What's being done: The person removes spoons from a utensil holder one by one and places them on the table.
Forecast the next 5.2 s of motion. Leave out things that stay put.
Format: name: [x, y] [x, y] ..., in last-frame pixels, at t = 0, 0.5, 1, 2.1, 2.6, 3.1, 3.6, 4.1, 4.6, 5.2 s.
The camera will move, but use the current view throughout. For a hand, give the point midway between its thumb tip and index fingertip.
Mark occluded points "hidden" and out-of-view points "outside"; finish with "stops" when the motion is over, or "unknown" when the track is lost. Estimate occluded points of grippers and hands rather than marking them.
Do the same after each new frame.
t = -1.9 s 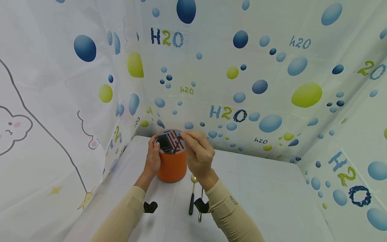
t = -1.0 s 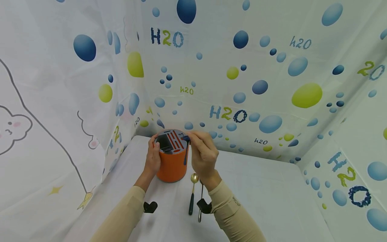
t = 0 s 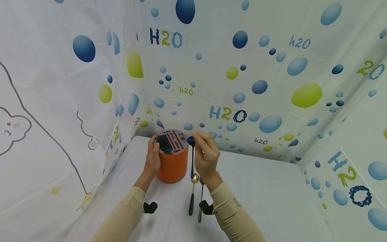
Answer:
blue metal long spoon: [193, 157] [195, 161] [199, 165] [203, 175] [204, 179] [206, 185] [209, 188] [209, 192] [210, 194] [211, 195]
right hand: [190, 137] [192, 138] [197, 140] [201, 150] [203, 153] [205, 158] [208, 163] [208, 167] [209, 170] [209, 172]

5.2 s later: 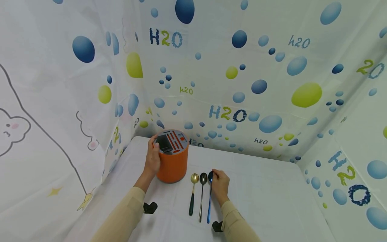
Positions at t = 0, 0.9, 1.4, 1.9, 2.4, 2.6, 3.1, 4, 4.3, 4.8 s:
right hand: [209, 171] [208, 173] [208, 174] [209, 174] [209, 174] [210, 174] [210, 170] [205, 163] [204, 162] [199, 157]

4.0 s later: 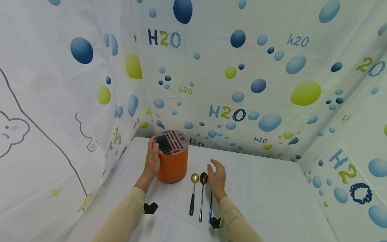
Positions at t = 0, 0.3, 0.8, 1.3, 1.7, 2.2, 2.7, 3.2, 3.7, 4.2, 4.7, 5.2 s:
right hand: [205, 162] [203, 161] [199, 156] [195, 152] [191, 150] [187, 149] [184, 147] [181, 146] [178, 146] [175, 145] [171, 146] [168, 145]

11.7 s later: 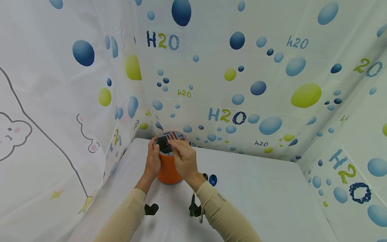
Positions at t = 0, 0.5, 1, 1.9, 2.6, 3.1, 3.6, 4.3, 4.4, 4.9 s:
right hand: [165, 143] [166, 142] [167, 141] [169, 140] [170, 140] [170, 141] [170, 142] [171, 142] [171, 142] [175, 141]

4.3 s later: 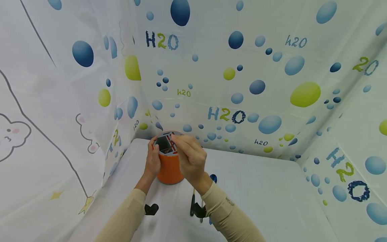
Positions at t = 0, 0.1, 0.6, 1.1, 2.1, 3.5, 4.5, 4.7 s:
dark brown long spoon: [174, 146] [174, 146] [175, 148] [179, 152] [186, 162] [202, 176] [210, 186] [211, 188]
right hand: [169, 141] [169, 140] [173, 140] [175, 140] [180, 144] [198, 153] [207, 159] [208, 159]

